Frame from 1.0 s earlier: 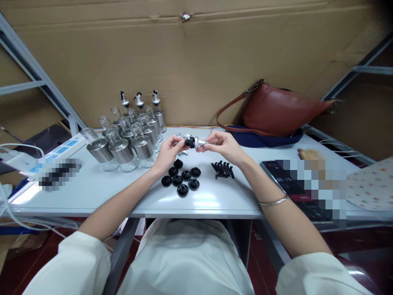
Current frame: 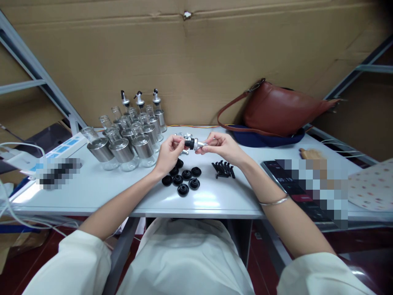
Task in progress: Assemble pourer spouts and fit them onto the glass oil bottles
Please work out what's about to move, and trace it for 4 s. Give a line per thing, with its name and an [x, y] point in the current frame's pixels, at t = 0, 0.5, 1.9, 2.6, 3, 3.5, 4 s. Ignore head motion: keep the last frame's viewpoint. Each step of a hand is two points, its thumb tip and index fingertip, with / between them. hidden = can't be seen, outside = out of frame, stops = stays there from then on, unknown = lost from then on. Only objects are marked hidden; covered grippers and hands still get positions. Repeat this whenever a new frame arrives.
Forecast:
black round pourer stopper: [190, 144] [189, 145] [200, 146] [199, 149] [196, 150] stops
left hand: [188, 140]/[183, 144] [188, 141]/[184, 145] [192, 144]/[191, 141] [198, 153]/[195, 145] [197, 153]/[193, 147] [198, 154]/[195, 147] [197, 157]/[195, 149]
right hand: [201, 150]/[209, 147] [200, 151]/[208, 147] [203, 143]/[197, 145] [200, 143]/[196, 142] [197, 152]/[198, 147] [197, 156]/[201, 148] [198, 157]/[201, 150]

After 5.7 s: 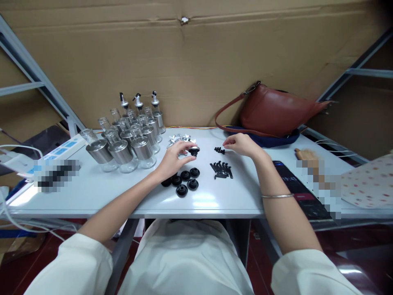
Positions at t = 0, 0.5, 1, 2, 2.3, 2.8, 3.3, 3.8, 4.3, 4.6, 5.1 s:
black round pourer stopper: [193, 152] [193, 157] [192, 156] [197, 158] [198, 162] [198, 163] [198, 162] [199, 164] stops
silver pourer spout: [193, 148] [193, 153] [193, 152] [199, 153] [200, 155] [201, 156] [201, 155] [203, 157] stops
black pourer lever: [223, 152] [222, 153] [223, 152] [216, 151] [208, 149] [204, 147] [204, 147] [206, 149] stops
left hand: [195, 158]/[198, 147] [196, 161]/[198, 154] [195, 160]/[197, 150] [198, 163]/[201, 149] [200, 168]/[199, 138] [199, 168]/[203, 142] [199, 167]/[204, 143] [198, 169]/[205, 145] [199, 172]/[207, 148] stops
right hand: [226, 147]/[224, 148] [224, 154]/[225, 152] [225, 154]/[225, 153] [212, 146]/[214, 145] [204, 144]/[203, 143] [203, 145]/[199, 146] [205, 146]/[205, 145] [210, 153]/[201, 153] [213, 157]/[202, 158] stops

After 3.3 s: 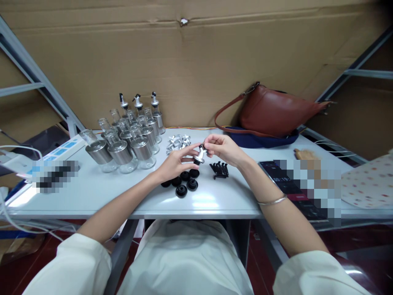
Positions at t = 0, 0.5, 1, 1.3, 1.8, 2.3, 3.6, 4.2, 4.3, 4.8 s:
black round pourer stopper: [197, 162] [198, 164] [200, 165] [199, 166] [200, 165] [198, 162] [199, 141] [203, 141] [205, 140] [232, 144]
silver pourer spout: [200, 156] [202, 158] [203, 160] [203, 160] [203, 158] [201, 155] [204, 138] [205, 135] [207, 134] [245, 136]
black pourer lever: [203, 147] [206, 149] [208, 152] [207, 152] [206, 150] [203, 147] [212, 131] [207, 127] [209, 124] [262, 121]
glass bottle with steel sleeve: [142, 151] [142, 151] [142, 151] [142, 151] [142, 151] [142, 151] hidden [142, 149] [140, 147] [217, 190]
left hand: [198, 167]/[203, 143] [198, 170]/[204, 145] [199, 172]/[206, 149] [198, 172]/[206, 149] [199, 171]/[206, 148] [199, 168]/[203, 144] [162, 135]/[158, 120] [136, 132]/[131, 127] [133, 129]/[126, 123] [228, 176]/[224, 167]
right hand: [204, 146]/[204, 145] [209, 153]/[201, 153] [212, 157]/[202, 158] [212, 157]/[202, 156] [210, 156]/[202, 156] [208, 152]/[200, 153] [205, 139]/[204, 135] [206, 134]/[204, 132] [209, 130]/[205, 130] [245, 146]/[236, 132]

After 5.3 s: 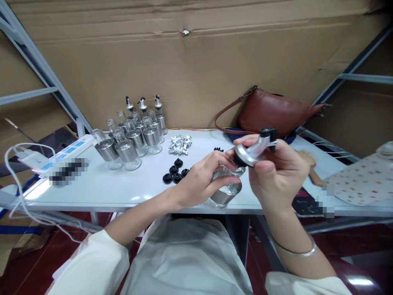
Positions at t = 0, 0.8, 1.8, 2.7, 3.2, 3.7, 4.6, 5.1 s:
black round pourer stopper: [239, 159] [234, 168] [228, 176] hidden hidden hidden hidden hidden
silver pourer spout: [252, 151] [243, 159] [233, 167] [234, 170] [200, 151] [175, 140] [158, 111] [150, 126]
black pourer lever: [269, 136] [254, 145] [235, 152] [236, 156] [200, 130] [173, 119] [153, 93] [147, 119]
glass bottle with steel sleeve: [225, 188] [220, 195] [221, 196] [222, 203] [197, 197] [181, 183] [171, 144] [155, 149]
left hand: [240, 182]/[233, 174] [232, 186]/[224, 173] [224, 184]/[228, 165] [226, 182]/[224, 170] [190, 165]/[192, 144] [166, 155]/[168, 134] [159, 125]/[161, 106] [149, 131]/[152, 128]
right hand: [261, 164]/[248, 145] [249, 163]/[236, 153] [238, 169]/[228, 163] [239, 175]/[227, 164] [196, 169]/[194, 140] [174, 158]/[172, 130] [161, 122]/[156, 105] [154, 132]/[144, 121]

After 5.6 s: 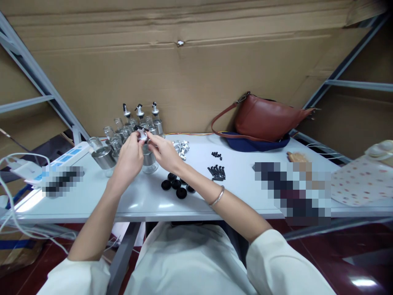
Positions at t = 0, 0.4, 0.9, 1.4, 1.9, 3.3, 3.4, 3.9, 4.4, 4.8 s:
silver pourer spout: hidden hidden hidden hidden hidden [183, 157] [183, 157] [189, 152] [190, 152] [199, 155]
left hand: [143, 140]/[145, 137] [139, 139]/[141, 136] [142, 144]/[131, 126] [192, 147]/[199, 138] [193, 161]/[199, 153] [179, 158]/[182, 153] [179, 158]/[183, 153] [187, 158]/[185, 151] [192, 159]/[188, 152] [197, 167]/[195, 156]
right hand: [150, 145]/[140, 132] [149, 148]/[140, 131] [154, 143]/[143, 138] [189, 149]/[185, 149] [191, 164]/[189, 164] [192, 151]/[192, 156] [193, 151]/[192, 156] [194, 151]/[193, 155] [194, 151]/[192, 151] [199, 151]/[199, 154]

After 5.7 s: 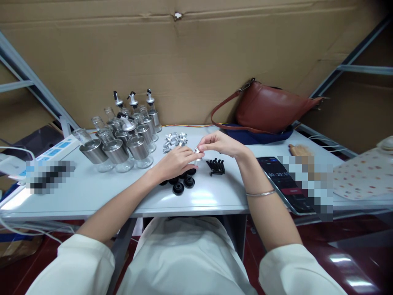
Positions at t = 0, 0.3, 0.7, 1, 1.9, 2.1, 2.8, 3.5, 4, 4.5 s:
small black spout cap: hidden hidden [220, 151] [220, 151] [205, 146] [206, 145] [205, 147] [206, 147] stops
right hand: [197, 149]/[199, 153] [196, 149]/[199, 151] [214, 143]/[217, 147] [221, 151]/[224, 152] [206, 146]/[204, 144] [207, 147]/[205, 144] [206, 150]/[204, 145] [207, 150]/[203, 146] [209, 151]/[198, 148] [210, 151]/[200, 148]

